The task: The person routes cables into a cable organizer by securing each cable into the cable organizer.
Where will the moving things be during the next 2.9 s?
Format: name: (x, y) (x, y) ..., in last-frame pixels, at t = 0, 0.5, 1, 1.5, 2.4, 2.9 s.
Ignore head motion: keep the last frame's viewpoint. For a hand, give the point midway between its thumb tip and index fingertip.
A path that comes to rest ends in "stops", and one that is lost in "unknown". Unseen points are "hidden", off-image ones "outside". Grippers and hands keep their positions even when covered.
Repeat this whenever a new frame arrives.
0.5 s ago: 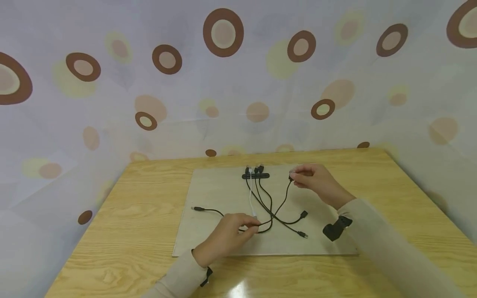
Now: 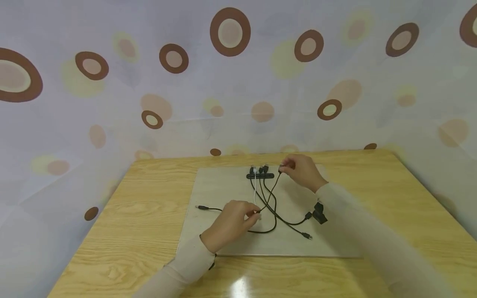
right hand: (285, 167) (277, 163) (276, 164) (274, 166) (272, 167) (275, 170)

